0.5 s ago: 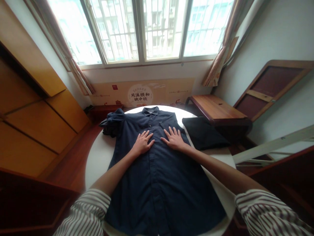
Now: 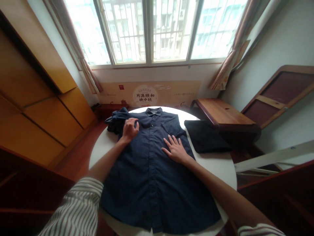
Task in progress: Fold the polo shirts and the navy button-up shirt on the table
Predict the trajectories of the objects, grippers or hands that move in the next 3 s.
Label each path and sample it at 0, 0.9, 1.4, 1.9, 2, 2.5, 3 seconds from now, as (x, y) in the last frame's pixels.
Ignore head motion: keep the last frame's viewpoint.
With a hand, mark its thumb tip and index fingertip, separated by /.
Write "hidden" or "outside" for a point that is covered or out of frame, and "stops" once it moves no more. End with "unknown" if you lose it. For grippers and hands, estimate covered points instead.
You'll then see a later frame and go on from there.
left hand: (137, 123)/(137, 120) (122, 107)/(124, 102) (132, 113)/(131, 113) (131, 112)/(129, 111) (129, 112)/(128, 112) (138, 137)/(139, 135) (107, 192)/(108, 174)

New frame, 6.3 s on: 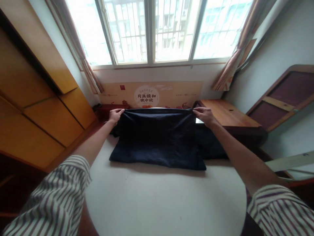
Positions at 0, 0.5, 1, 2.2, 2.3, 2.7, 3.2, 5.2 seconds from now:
navy button-up shirt: (158, 138) (157, 141) (156, 141) (157, 172) stops
left hand: (126, 106)/(124, 109) (134, 123)/(133, 121) (118, 161)/(127, 159) (138, 146)/(137, 138) (135, 146)/(134, 138) (118, 150)/(119, 145) (142, 213)/(149, 201) (105, 189)/(98, 177)
right hand: (192, 108)/(191, 110) (180, 135)/(180, 130) (202, 168)/(190, 165) (169, 147)/(175, 138) (170, 146)/(177, 138) (170, 150)/(176, 139) (154, 233)/(149, 190) (151, 197)/(158, 194)

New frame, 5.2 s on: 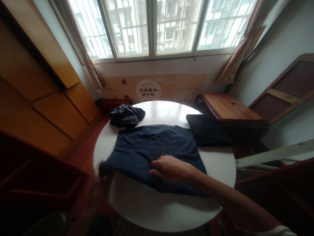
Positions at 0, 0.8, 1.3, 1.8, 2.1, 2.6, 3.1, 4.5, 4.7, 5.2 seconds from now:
navy button-up shirt: (156, 155) (176, 156) (182, 158) (182, 161) (182, 161) (181, 162) (181, 162) (180, 162) (172, 156) (170, 153)
left hand: (112, 168)/(106, 159) (181, 163)/(181, 144) (203, 172)/(203, 161) (164, 129)/(163, 124) (164, 127)/(162, 124) (170, 128)/(171, 123) (174, 127)/(177, 124) (162, 105)/(163, 106) (157, 126)/(151, 123) (167, 171)/(168, 164)
right hand: (151, 174)/(157, 173) (172, 126)/(158, 132) (186, 142)/(185, 133) (195, 170)/(199, 144) (196, 167)/(201, 146) (181, 169)/(180, 152) (170, 234)/(166, 181) (206, 94)/(204, 93) (180, 118)/(182, 117) (185, 165)/(177, 158)

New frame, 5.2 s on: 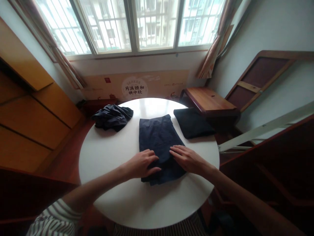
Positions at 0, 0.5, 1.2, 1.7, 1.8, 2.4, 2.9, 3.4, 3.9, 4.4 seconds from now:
left hand: (159, 168)/(160, 161) (169, 169)/(173, 158) (173, 157)/(173, 157) (155, 130)/(156, 127) (152, 129)/(153, 125) (150, 128)/(152, 122) (170, 130)/(171, 122) (162, 117)/(165, 115) (149, 125)/(152, 121) (150, 121)/(152, 118)
right hand: (176, 159)/(168, 153) (168, 127)/(169, 126) (152, 127)/(150, 122) (161, 122)/(163, 118) (160, 125)/(161, 119) (160, 134)/(161, 125) (144, 169)/(142, 150) (147, 152)/(142, 149) (141, 159)/(138, 146) (147, 144)/(145, 142)

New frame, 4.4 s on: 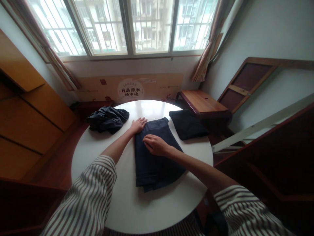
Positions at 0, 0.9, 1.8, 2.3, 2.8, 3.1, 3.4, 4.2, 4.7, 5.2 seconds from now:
navy button-up shirt: (158, 155) (158, 155) (158, 155) (158, 155) (159, 154) (160, 153) (159, 160) (159, 166) (160, 169) (153, 158)
left hand: (146, 123)/(148, 120) (146, 123)/(148, 120) (144, 122)/(147, 120) (133, 132)/(132, 128) (147, 128)/(142, 127) (145, 121)/(142, 116) (145, 139)/(146, 128) (131, 162)/(140, 158) (158, 171)/(155, 152) (128, 153)/(144, 150)
right hand: (143, 146)/(141, 144) (151, 127)/(151, 122) (157, 158)/(152, 147) (181, 148)/(179, 142) (164, 136)/(170, 131) (163, 127)/(162, 112) (170, 129)/(165, 127) (180, 174)/(171, 170) (159, 156)/(154, 145) (165, 153)/(166, 148)

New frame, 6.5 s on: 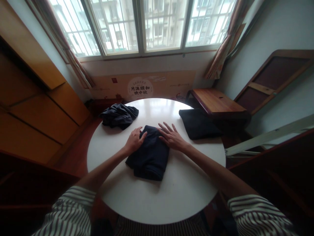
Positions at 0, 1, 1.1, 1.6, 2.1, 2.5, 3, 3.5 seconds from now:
navy button-up shirt: (150, 153) (148, 154) (148, 154) (148, 154) (148, 154) (149, 152) (187, 122) (201, 122)
left hand: (146, 133)/(144, 128) (149, 136)/(152, 130) (148, 135)/(151, 129) (146, 130)/(149, 129) (146, 130)/(144, 124) (150, 133)/(148, 129) (177, 103)/(173, 103) (192, 110)/(189, 105)
right hand: (160, 138)/(156, 128) (161, 147)/(154, 139) (164, 152)/(156, 143) (142, 158)/(136, 149) (149, 182)/(141, 171) (163, 139)/(168, 130) (197, 125)/(194, 118) (208, 121)/(209, 119)

